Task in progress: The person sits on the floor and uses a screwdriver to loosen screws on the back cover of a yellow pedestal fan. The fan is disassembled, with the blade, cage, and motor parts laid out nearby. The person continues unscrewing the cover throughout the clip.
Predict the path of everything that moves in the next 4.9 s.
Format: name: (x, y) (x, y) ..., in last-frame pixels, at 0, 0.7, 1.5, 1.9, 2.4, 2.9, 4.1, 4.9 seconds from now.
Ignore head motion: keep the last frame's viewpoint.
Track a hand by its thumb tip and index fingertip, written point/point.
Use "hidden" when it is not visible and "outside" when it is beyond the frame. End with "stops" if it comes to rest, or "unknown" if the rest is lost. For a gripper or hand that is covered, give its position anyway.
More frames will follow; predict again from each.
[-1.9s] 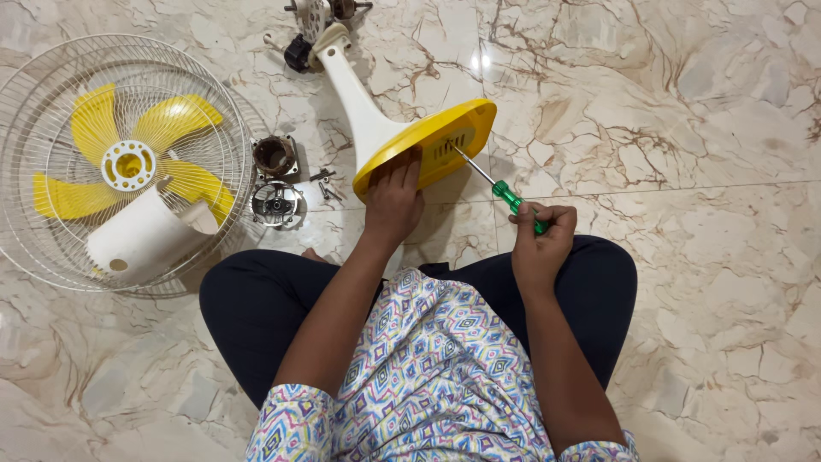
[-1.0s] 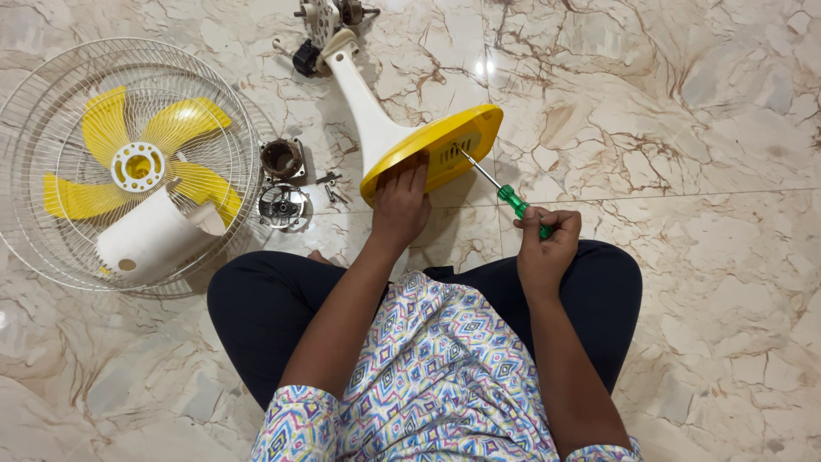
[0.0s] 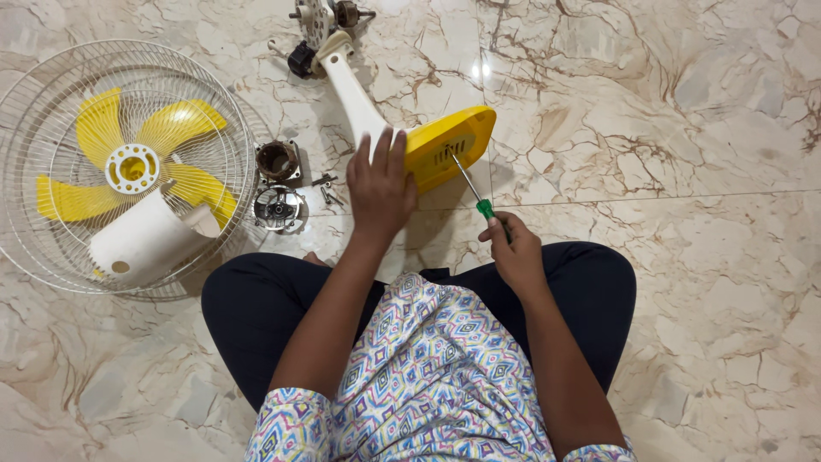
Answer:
green-handled screwdriver: (482, 203) (480, 202) (479, 203) (466, 208) (484, 200) stops
left hand: (405, 177)/(399, 139) (382, 173)/(402, 140) (387, 174)/(400, 139) (390, 177)/(401, 141) (390, 177)/(401, 138) (390, 180)/(401, 139) stops
right hand: (491, 221)/(486, 218) (489, 221)/(487, 205) (486, 211)/(488, 207) (476, 215)/(468, 205) (494, 209)/(497, 197) (496, 207)/(499, 196) (491, 215)/(491, 203) (487, 211)/(495, 203)

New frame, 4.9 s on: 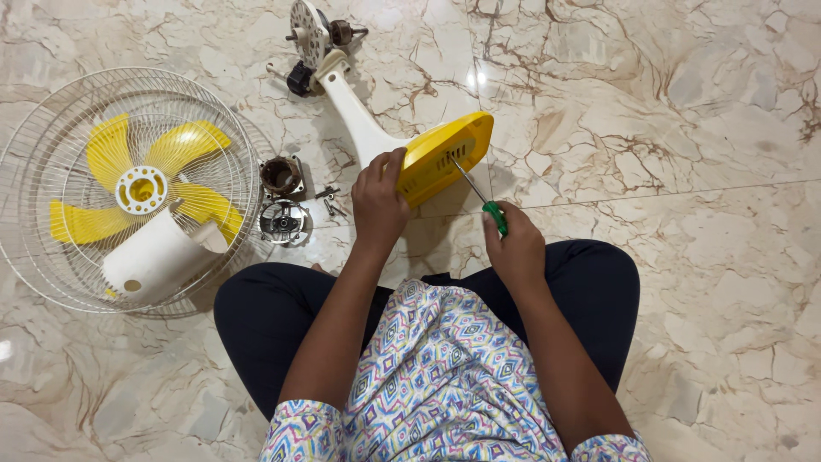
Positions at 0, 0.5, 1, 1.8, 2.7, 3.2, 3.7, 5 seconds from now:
right hand: (489, 215)/(497, 207) (492, 214)/(500, 202) (486, 213)/(496, 193) (487, 220)/(497, 206) (476, 222)/(485, 210) (491, 214)/(494, 202) (493, 217)/(480, 215) (492, 217)/(502, 199)

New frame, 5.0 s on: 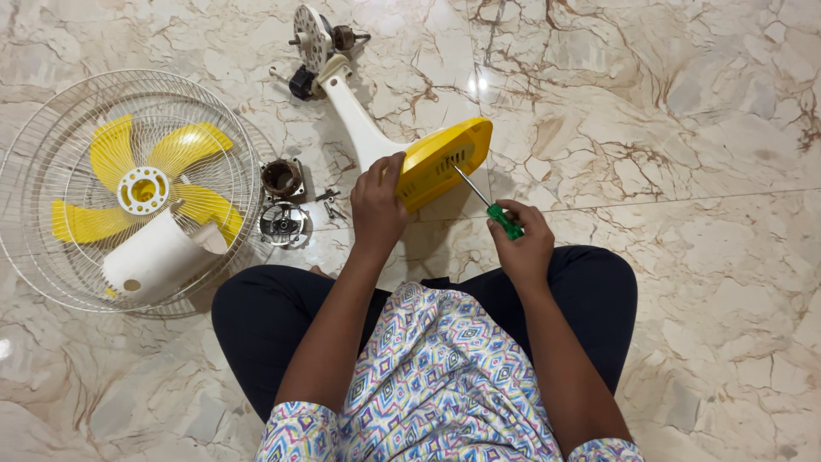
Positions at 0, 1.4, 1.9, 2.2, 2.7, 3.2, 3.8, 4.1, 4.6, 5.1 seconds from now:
green-handled screwdriver: (490, 207) (490, 207) (485, 212) (489, 209) (487, 209) (489, 207) (507, 199) (507, 200) (504, 197) (499, 200)
left hand: (393, 198)/(400, 154) (391, 196)/(400, 153) (392, 199)/(399, 155) (391, 199)/(400, 155) (403, 201)/(394, 160) (443, 173)/(450, 169) (440, 163)/(444, 158) stops
right hand: (491, 221)/(501, 204) (492, 219)/(502, 205) (494, 217)/(487, 219) (490, 222)/(501, 207) (489, 216)/(493, 210) (493, 216)/(500, 208) (511, 208)/(517, 199) (510, 208)/(518, 199) (511, 209)/(517, 196) (504, 210)/(512, 198)

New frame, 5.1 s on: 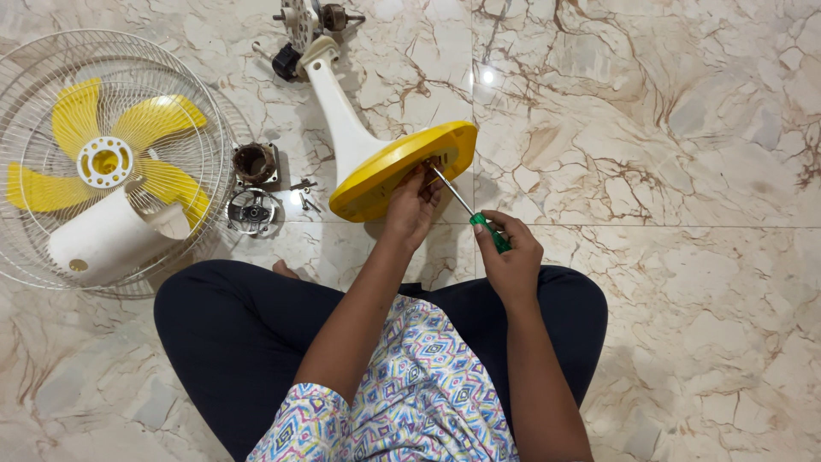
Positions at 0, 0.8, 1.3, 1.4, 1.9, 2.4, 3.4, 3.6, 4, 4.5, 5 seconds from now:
green-handled screwdriver: (473, 214) (471, 217) (466, 219) (465, 219) (469, 218) (462, 218) (485, 219) (478, 233) (467, 220) (462, 217) (453, 217)
left hand: (418, 169)/(429, 163) (419, 170)/(432, 163) (420, 167)/(432, 160) (419, 168)/(429, 160) (420, 167)/(433, 161) (418, 168)/(430, 160) (425, 172)/(436, 172) (433, 207)/(433, 201) (438, 248)/(447, 235) (434, 238)/(439, 223) (355, 211)/(340, 164)
right hand: (478, 226)/(487, 213) (479, 228)/(484, 216) (471, 233)/(479, 220) (468, 234)/(477, 223) (474, 231)/(483, 222) (475, 228)/(470, 225) (489, 233)/(501, 217) (483, 242)/(493, 228) (472, 228)/(482, 219) (466, 223)/(473, 216) (455, 223)/(458, 234)

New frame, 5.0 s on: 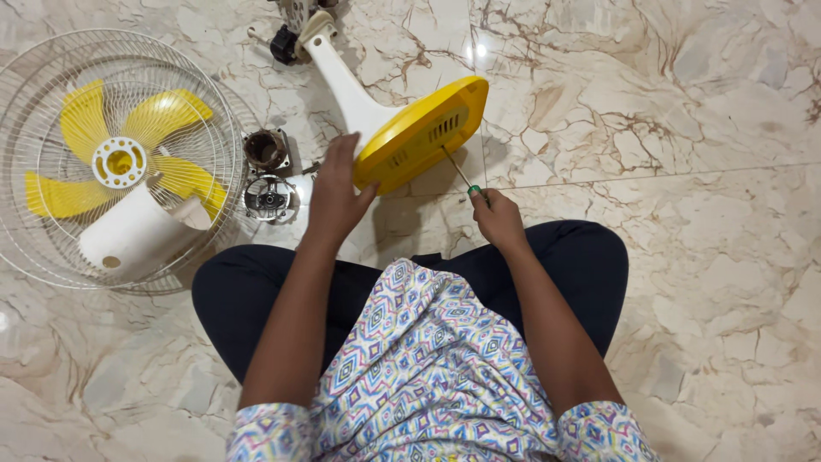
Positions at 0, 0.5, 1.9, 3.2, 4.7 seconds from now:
white fan stand with yellow base: (381, 113) (381, 114) (380, 117) (369, 115) (365, 118)
left hand: (376, 183)/(360, 135) (355, 168)/(363, 135) (359, 181)/(370, 140) (357, 188)/(348, 135) (352, 187)/(340, 136)
right hand: (473, 192)/(476, 204) (459, 202)/(471, 199) (458, 200)/(474, 192) (466, 195)/(469, 182) (457, 195)/(468, 190)

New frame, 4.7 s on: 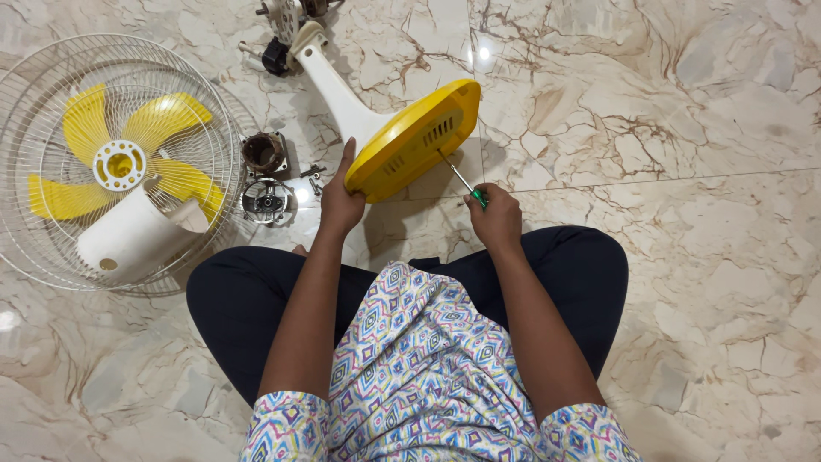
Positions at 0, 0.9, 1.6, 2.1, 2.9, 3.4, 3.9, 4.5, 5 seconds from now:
left hand: (361, 188)/(349, 138) (362, 191)/(352, 139) (363, 191)/(353, 138) (360, 191)/(347, 141) (360, 190)/(347, 141) (442, 208)/(447, 212) (462, 184)/(463, 192) (466, 187)/(467, 188) (468, 187)/(467, 191)

